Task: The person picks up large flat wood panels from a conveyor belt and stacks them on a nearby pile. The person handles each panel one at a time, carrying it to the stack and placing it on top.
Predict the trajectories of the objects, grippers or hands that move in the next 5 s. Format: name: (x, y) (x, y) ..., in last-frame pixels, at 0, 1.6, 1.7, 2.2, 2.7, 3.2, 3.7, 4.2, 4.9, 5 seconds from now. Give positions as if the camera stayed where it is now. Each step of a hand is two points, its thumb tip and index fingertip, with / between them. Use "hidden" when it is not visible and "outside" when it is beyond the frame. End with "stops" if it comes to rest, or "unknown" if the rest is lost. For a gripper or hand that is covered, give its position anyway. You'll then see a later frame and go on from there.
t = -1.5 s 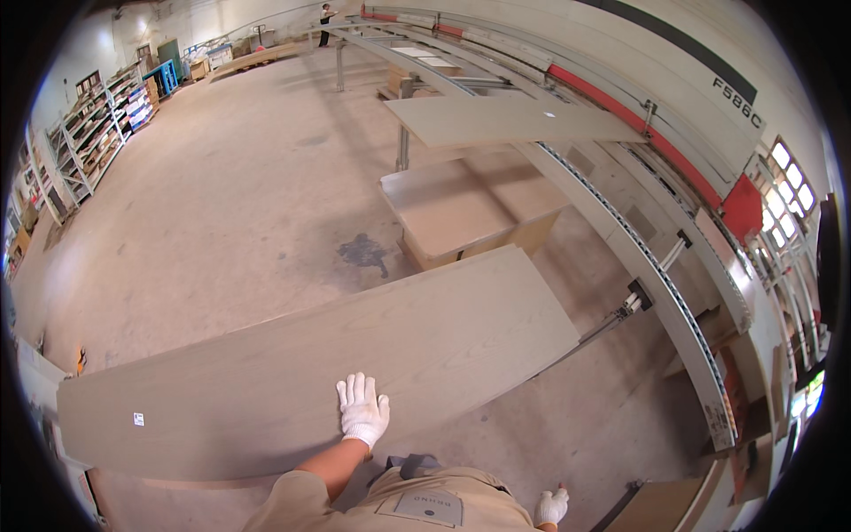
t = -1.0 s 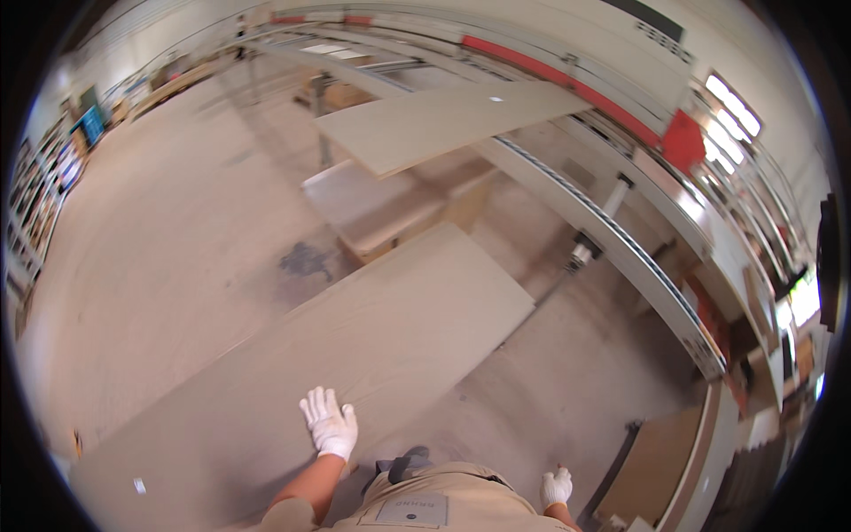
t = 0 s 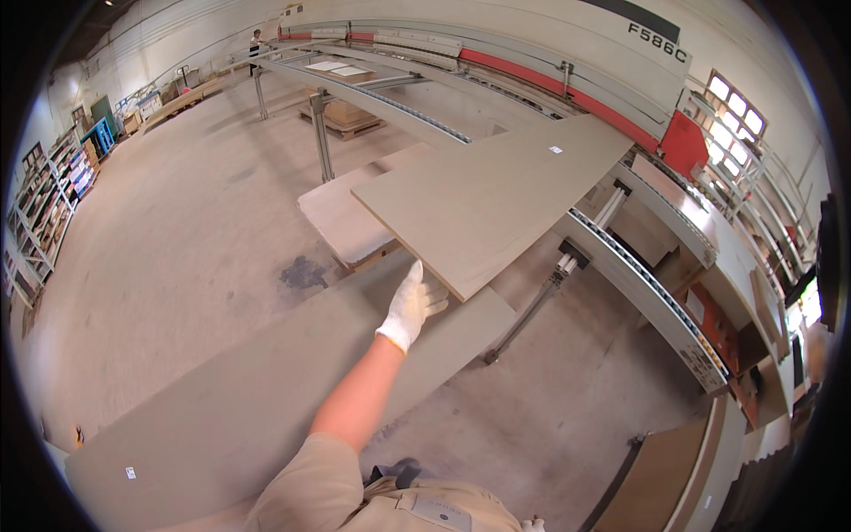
long grey-brown wood panel: (495, 189) (682, 346) (683, 349) (695, 400) outside outside outside outside hidden hidden
left hand: (417, 264)/(427, 268) (546, 325)/(549, 333) (548, 328)/(552, 336) (571, 406)/(571, 403) outside (622, 440)/(621, 436) outside (623, 471)/(620, 474) outside outside
right hand: (524, 520)/(533, 516) (645, 445)/(638, 459) (647, 446)/(641, 460) (657, 492)/(652, 502) unknown

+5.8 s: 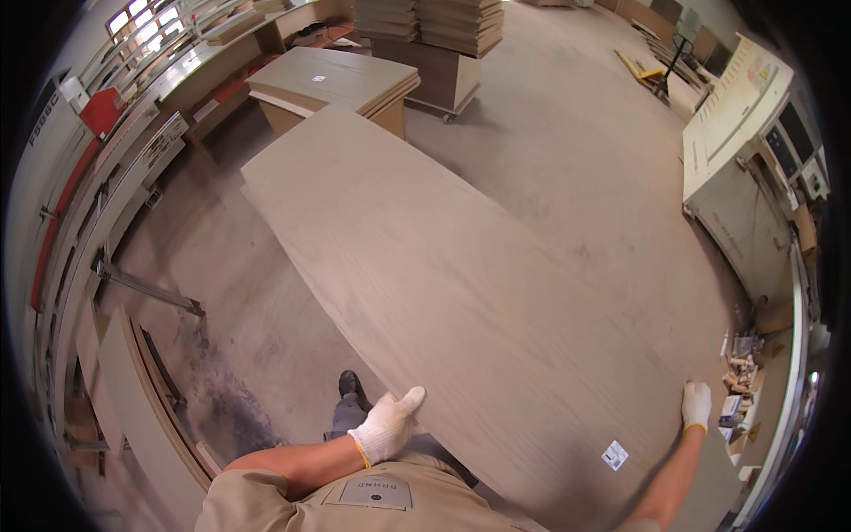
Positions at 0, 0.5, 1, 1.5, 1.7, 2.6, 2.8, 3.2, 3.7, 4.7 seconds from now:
long grey-brown wood panel: (472, 319) (491, 325) (633, 398) (655, 363) (663, 364) (525, 293) (442, 277) (373, 253) (364, 231) (190, 188)
left hand: (421, 388)/(425, 386) (430, 371)/(422, 355) (399, 347)/(394, 311) (425, 415)/(457, 371) (443, 429)/(474, 388) (500, 459)/(533, 427) (491, 408)/(500, 382) (376, 289)/(352, 312) (376, 307)/(372, 314) (114, 347)/(120, 352)
right hand: (689, 379)/(687, 391) (623, 394)/(636, 380) (555, 303)/(565, 296) (526, 274)/(537, 269) (522, 270)/(534, 266) (562, 288)/(568, 290) (557, 269)/(561, 266) (519, 213)/(524, 218) (534, 222)/(543, 218) (285, 173)/(283, 159)

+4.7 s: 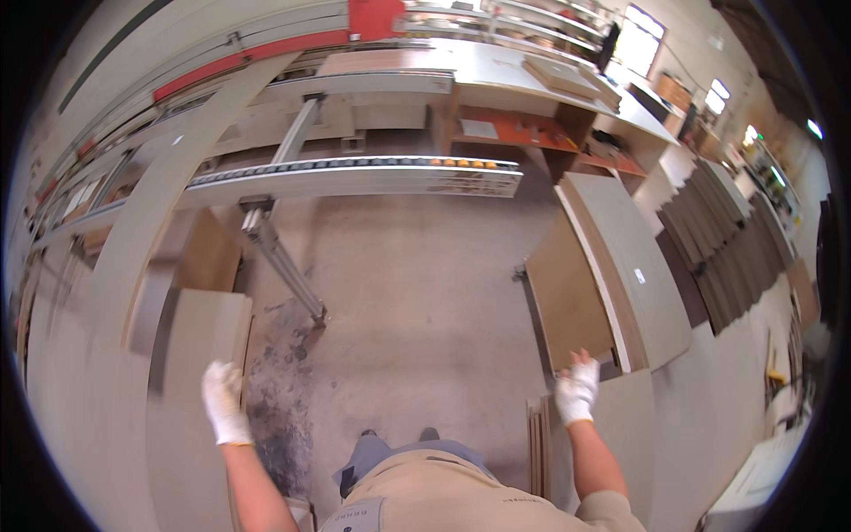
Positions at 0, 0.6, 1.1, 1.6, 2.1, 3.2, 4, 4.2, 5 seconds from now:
long grey-brown wood panel: (153, 199) (190, 201) (243, 217) (293, 219) (375, 227) (494, 285) (590, 452) (597, 448) (575, 470)
left hand: (215, 367)/(217, 360) (117, 339)/(120, 339) (125, 326)/(128, 330) (187, 315)/(199, 319) (249, 317)/(264, 321) (467, 406)/(470, 396) (527, 424)/(529, 412) (555, 514)/(562, 498) (475, 294)/(485, 291)
right hand: (564, 377)/(573, 359) (415, 393)/(421, 369) (301, 338)/(309, 331) (343, 328)/(370, 321) (442, 320)/(464, 312) (627, 347)/(625, 354) (687, 507)/(677, 514) (687, 473)/(675, 477) (670, 481)/(657, 490)

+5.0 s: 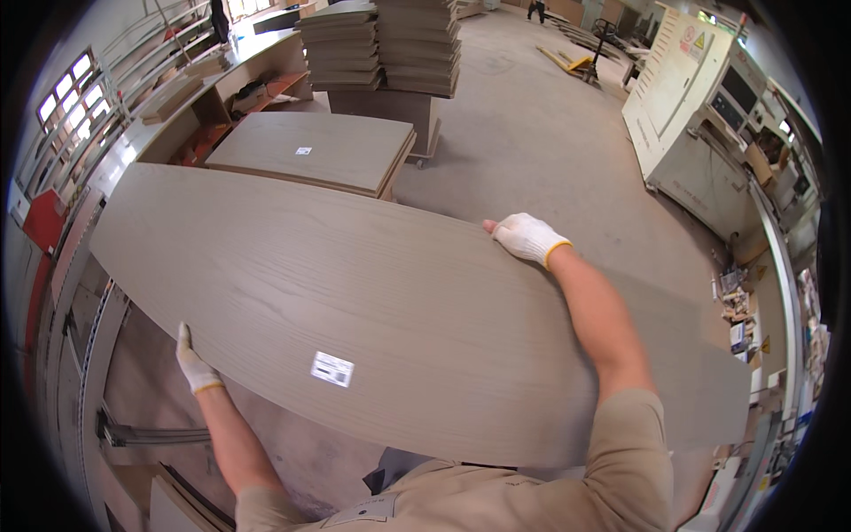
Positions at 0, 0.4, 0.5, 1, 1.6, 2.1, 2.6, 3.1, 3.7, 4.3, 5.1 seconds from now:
long grey-brown wood panel: (399, 319) (451, 326) (480, 329) (545, 376) (571, 358) (564, 359) (536, 349) (581, 357) (596, 395) (589, 372) (475, 280)
left hand: (182, 322)/(192, 311) (298, 392)/(305, 374) (344, 406)/(350, 388) (505, 454)/(500, 440) (566, 434)/(550, 427) (593, 418)/(579, 414) (607, 460)/(587, 469) (573, 482)/(555, 479) (603, 433)/(591, 449) (605, 454)/(601, 466) (454, 509)/(450, 503)
right hand: (488, 223)/(503, 239) (623, 251)/(625, 260) (647, 262)/(648, 270) (721, 314)/(721, 319) (728, 323)/(728, 329) (725, 314)/(724, 316) (689, 347)/(695, 332) (673, 345)/(674, 342) (622, 301)/(619, 300) (641, 321)/(640, 324) (575, 315)/(571, 294)

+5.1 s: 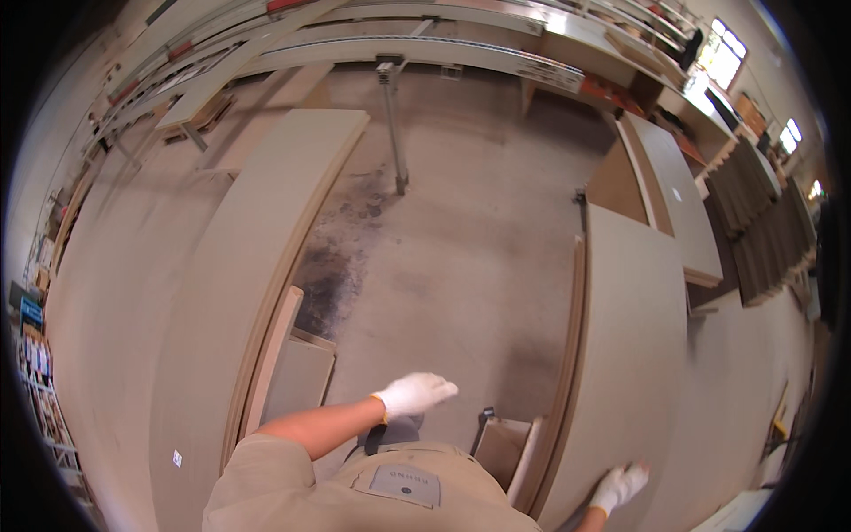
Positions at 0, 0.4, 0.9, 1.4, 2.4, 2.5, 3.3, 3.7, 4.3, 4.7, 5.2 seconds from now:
long grey-brown wood panel: (625, 379) (649, 303) stops
long grey-brown wood panel: (219, 73) (219, 73) (219, 73) (219, 73) (379, 10) (384, 10) (501, 6) (484, 32) (568, 103) (590, 140) (594, 132)
left hand: (444, 400)/(444, 396) (410, 277)/(423, 280) (332, 183)/(373, 204) (261, 117)/(265, 114) (300, 109)/(300, 131) (304, 109)/(304, 131) (396, 102)/(404, 114) (482, 109)/(488, 117) (600, 282)/(574, 293) (571, 167)/(585, 177) (608, 259)/(602, 268)
right hand: (622, 471)/(639, 460) (465, 305)/(461, 294) (462, 242)/(460, 242) (413, 185)/(415, 189) (449, 119)/(456, 124) (451, 121)/(459, 125) (537, 139)/(545, 142) (613, 151)/(609, 161) (693, 250)/(691, 264) (712, 355)/(705, 361) (712, 288)/(701, 299)

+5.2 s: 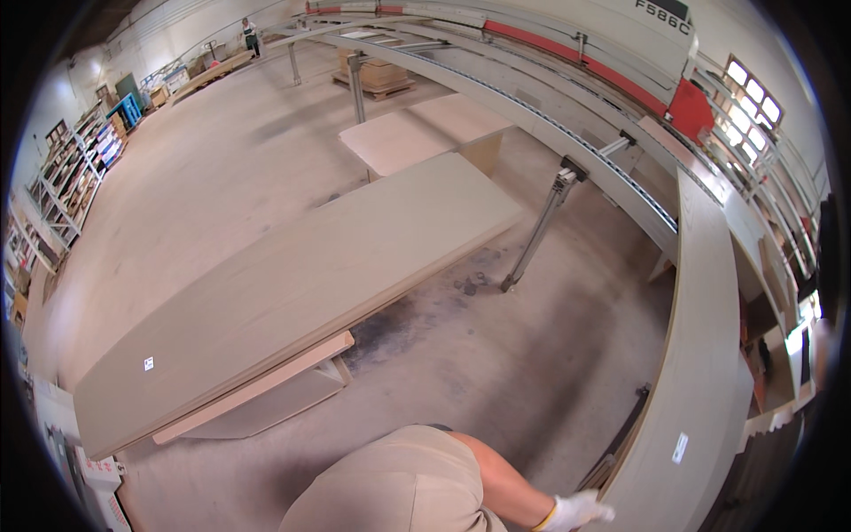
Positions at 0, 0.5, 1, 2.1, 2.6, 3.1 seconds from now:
long grey-brown wood panel: (698, 386) (674, 393) (673, 403) outside outside outside
left hand: (617, 501)/(607, 500) outside (634, 369)/(642, 366) outside outside outside

